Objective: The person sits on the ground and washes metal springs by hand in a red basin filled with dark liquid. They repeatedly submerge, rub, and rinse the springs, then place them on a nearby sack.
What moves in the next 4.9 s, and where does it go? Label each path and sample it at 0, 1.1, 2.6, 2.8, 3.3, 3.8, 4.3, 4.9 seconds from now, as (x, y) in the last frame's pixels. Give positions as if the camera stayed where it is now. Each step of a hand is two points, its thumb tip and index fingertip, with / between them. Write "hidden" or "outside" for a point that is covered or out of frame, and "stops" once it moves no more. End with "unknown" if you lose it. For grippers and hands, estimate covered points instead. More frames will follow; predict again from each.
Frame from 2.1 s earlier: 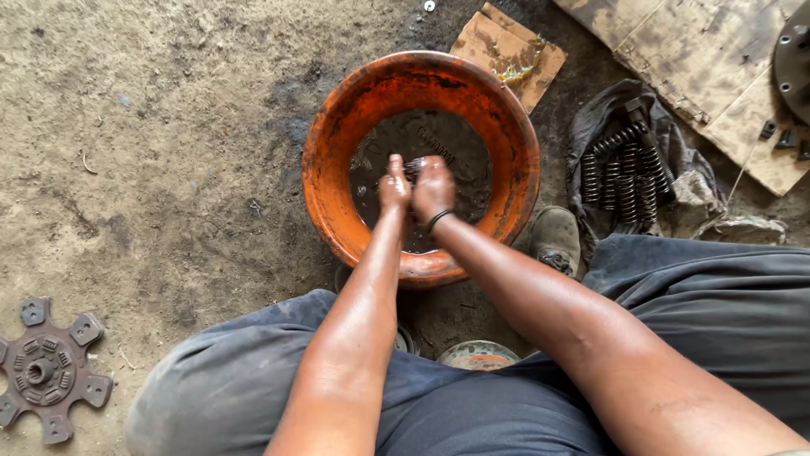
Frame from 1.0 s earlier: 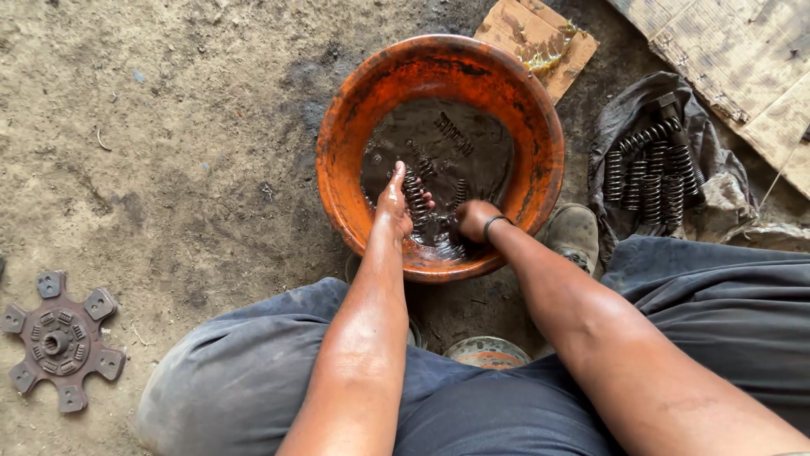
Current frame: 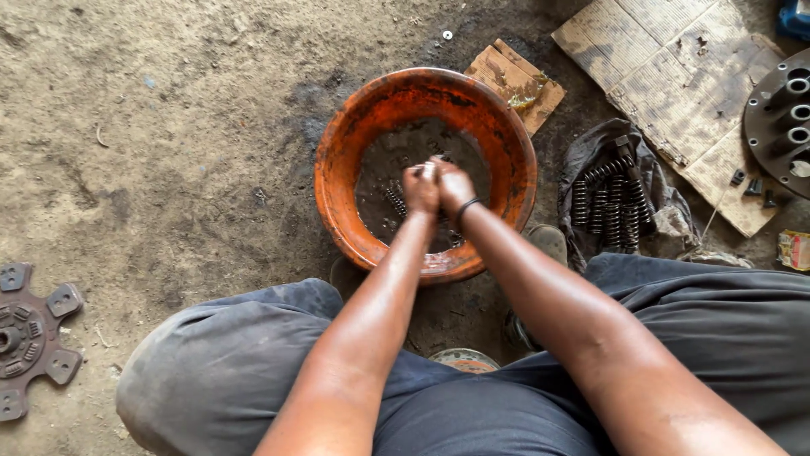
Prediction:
metal coil spring: (421, 172) (438, 175) (460, 185) (450, 188) (451, 209) (412, 210) (398, 202) (424, 201)
small dark wet rag: hidden hidden hidden hidden (467, 214) (453, 245) (445, 252) (412, 161)
left hand: (429, 159)/(426, 162) (456, 188)/(454, 165) (451, 204)/(457, 175) (445, 191)/(449, 173) (449, 219)/(451, 205) (413, 194)/(414, 197) (397, 187)/(393, 188) (422, 188)/(417, 174)
right hand: (437, 159)/(426, 158) (479, 205)/(475, 182) (470, 159)/(465, 174) (458, 161)/(461, 172) (473, 180)/(479, 185) (461, 250)/(454, 241) (448, 248)/(441, 237) (417, 175)/(399, 160)

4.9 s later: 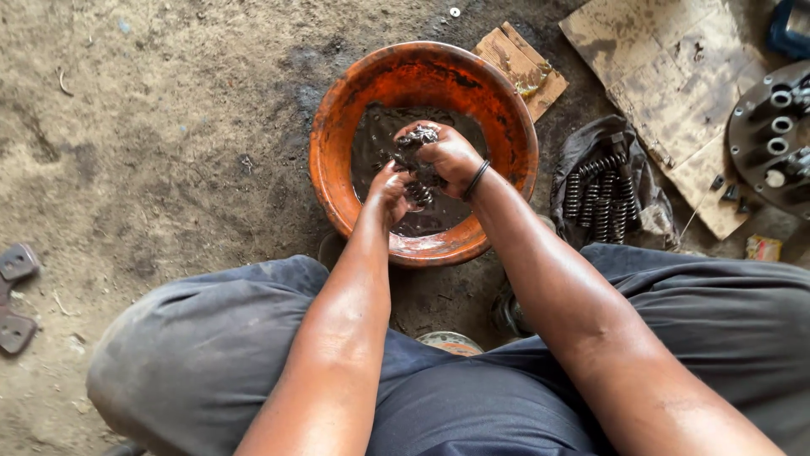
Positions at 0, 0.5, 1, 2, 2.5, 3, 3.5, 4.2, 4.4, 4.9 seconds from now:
metal coil spring: (415, 189) (414, 186) (415, 175) (406, 196) (403, 195) (401, 173) (424, 195) (426, 198) (433, 197) (417, 183)
small dark wet rag: (415, 142) (420, 129) (446, 186) (474, 182) (442, 198) (410, 171) (412, 156) (470, 181) (474, 199) (468, 204)
left hand: (414, 175)/(410, 161) (419, 170)/(427, 162) (420, 187)/(418, 165) (409, 169)/(414, 165) (407, 173)/(402, 165) (388, 164)/(398, 162) (423, 161)/(430, 158) (425, 179)/(419, 171) (426, 180)/(419, 185) (409, 182)/(411, 188)
right hand: (419, 157)/(402, 141) (410, 120)/(406, 129) (461, 189)/(465, 165) (465, 213)/(464, 193) (438, 187)/(435, 186) (408, 170)/(404, 162) (413, 157)/(406, 158) (467, 182)/(476, 163) (470, 243)/(468, 216) (460, 247)/(456, 221)

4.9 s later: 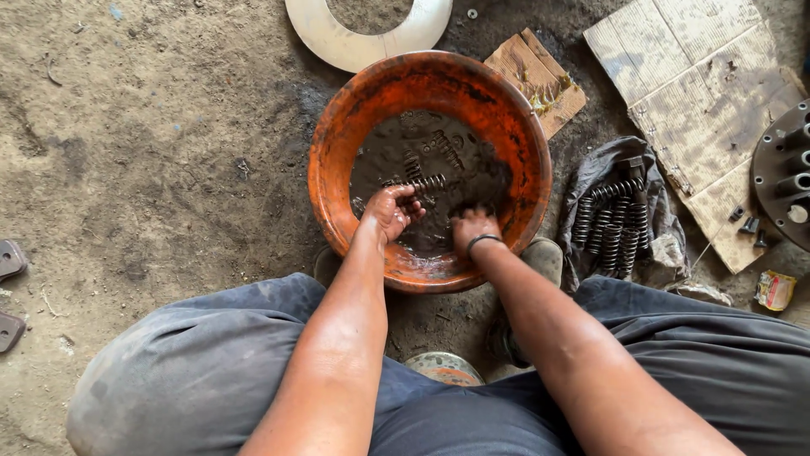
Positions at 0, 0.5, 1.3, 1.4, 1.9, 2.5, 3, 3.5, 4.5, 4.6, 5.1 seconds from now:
metal coil spring: (419, 185) (416, 190) (398, 170) (402, 165) (416, 177) (435, 191) (470, 173) (508, 154) hidden hidden hidden
small dark wet rag: (471, 209) (467, 215) (425, 141) (423, 138) (418, 127) (461, 186) hidden hidden (458, 203) (458, 203) (445, 184)
left hand: (410, 184)/(412, 190) (400, 176)/(407, 192) (421, 175)/(426, 176) (425, 169)/(430, 168) (446, 175)/(444, 167) (427, 168)/(409, 185) (415, 167)/(407, 167) (438, 185)/(426, 180) (414, 188)/(386, 164) (415, 188)/(387, 164) (406, 204)/(401, 192)
right hand: (459, 254)/(457, 225) (454, 257)/(453, 226) (416, 168)/(413, 153) (415, 163)/(411, 154) (422, 144)/(431, 152) (461, 191)/(474, 183) (458, 186)/(475, 174) (501, 168)/(519, 155) (625, 245)/(646, 267) (632, 241)/(666, 263) (457, 184)/(462, 172)

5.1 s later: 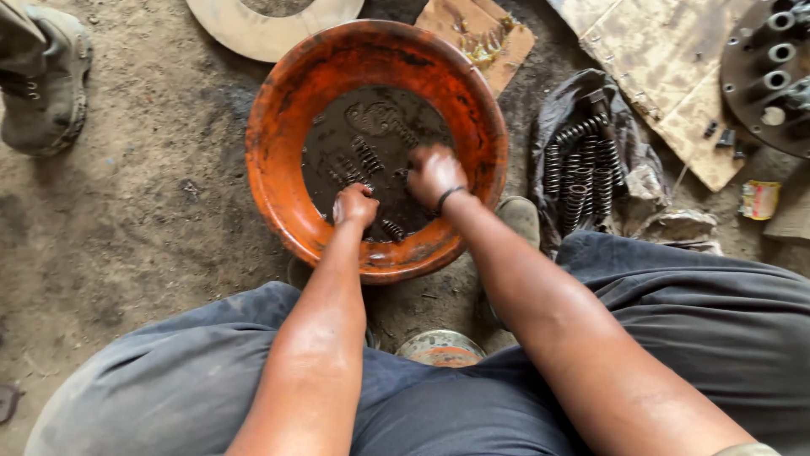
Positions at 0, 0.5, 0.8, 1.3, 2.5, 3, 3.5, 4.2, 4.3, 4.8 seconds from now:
metal coil spring: (353, 179) (343, 182) (336, 188) (353, 193) (393, 157) (377, 144) (379, 155) (347, 174) (356, 180) (358, 182)
small dark wet rag: (410, 175) (417, 184) (388, 217) (411, 209) (408, 134) (388, 124) (393, 143) (435, 177) (430, 193) (424, 195)
left hand: (375, 202)/(368, 191) (351, 182)/(342, 176) (351, 198)/(311, 174) (347, 183)/(334, 180) (376, 136)/(389, 128) (360, 132)/(381, 132) (364, 130)/(374, 157) (326, 138)/(348, 156) (339, 142)/(356, 157) (335, 154)/(353, 166)
right hand: (415, 173)/(418, 161) (422, 196)/(423, 179) (404, 223)/(398, 211) (414, 220)/(408, 205) (408, 131)/(422, 133) (379, 134)/(394, 133) (388, 140)/(393, 154) (428, 204)/(425, 188) (420, 219)/(420, 211) (416, 231)/(415, 218)

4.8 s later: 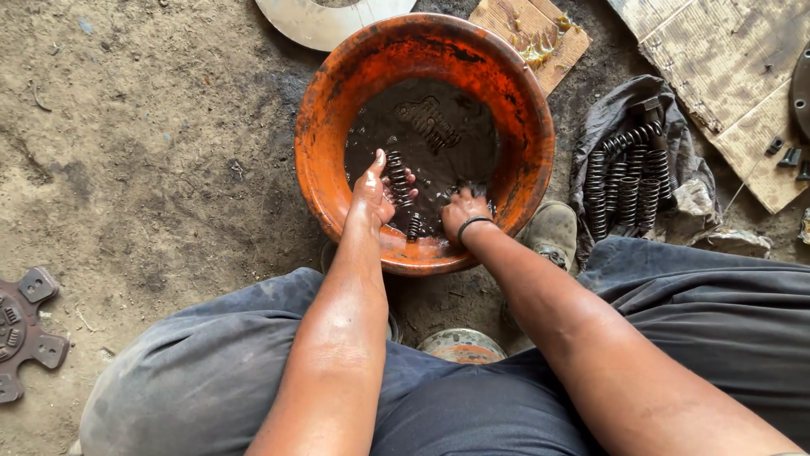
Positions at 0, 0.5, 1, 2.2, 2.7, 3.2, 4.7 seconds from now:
metal coil spring: (399, 180) (401, 151) (462, 161) hidden (432, 184) (415, 188) (437, 183)
small dark wet rag: (461, 193) (413, 164) (475, 129) hidden (473, 173) (472, 174) (460, 118)
left hand: (378, 151)/(394, 163) (398, 142)/(403, 138) (450, 131)/(464, 128) (422, 145)/(430, 148) (424, 153)/(445, 170) (407, 159)/(421, 173) (433, 158)/(446, 159)
right hand: (453, 231)/(452, 217) (404, 151)/(414, 150) (483, 115)/(481, 126) (442, 139)/(448, 148) (475, 182)/(480, 170) (462, 223)/(457, 194) (460, 137)/(470, 130)

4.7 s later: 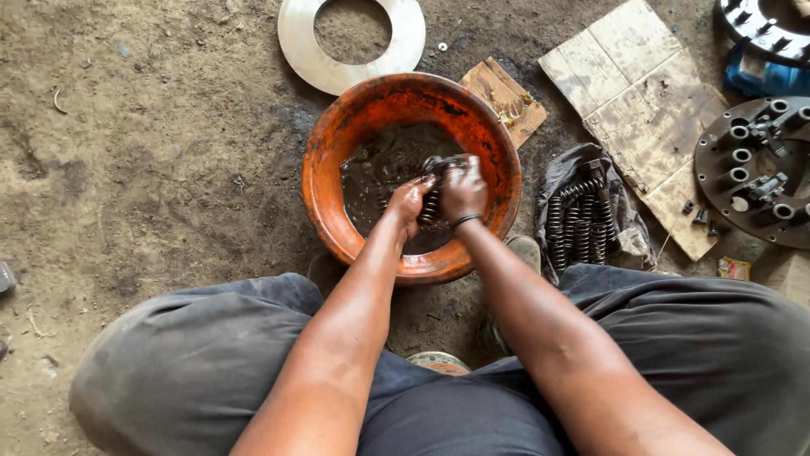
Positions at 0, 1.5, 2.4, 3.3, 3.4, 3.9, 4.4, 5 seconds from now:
metal coil spring: (429, 203) (414, 209) (418, 212) (610, 230) (611, 233) (597, 230) stops
small dark wet rag: (444, 166) (429, 153) (426, 245) (426, 245) (426, 245) (426, 245) (426, 245) (425, 238)
left hand: (428, 180)/(438, 183) (426, 208)/(422, 189) (422, 202)/(415, 199) (417, 241)/(406, 240) (416, 242)/(407, 242) (420, 248)/(406, 236) (407, 253)/(410, 237) (395, 230)/(391, 209)
right hand: (452, 165)/(460, 162) (409, 152)/(402, 156) (417, 218)/(427, 206) (617, 245)/(607, 256) (611, 248)/(624, 257) (582, 242)/(594, 252) (462, 172)/(467, 164) (447, 225)/(443, 210)

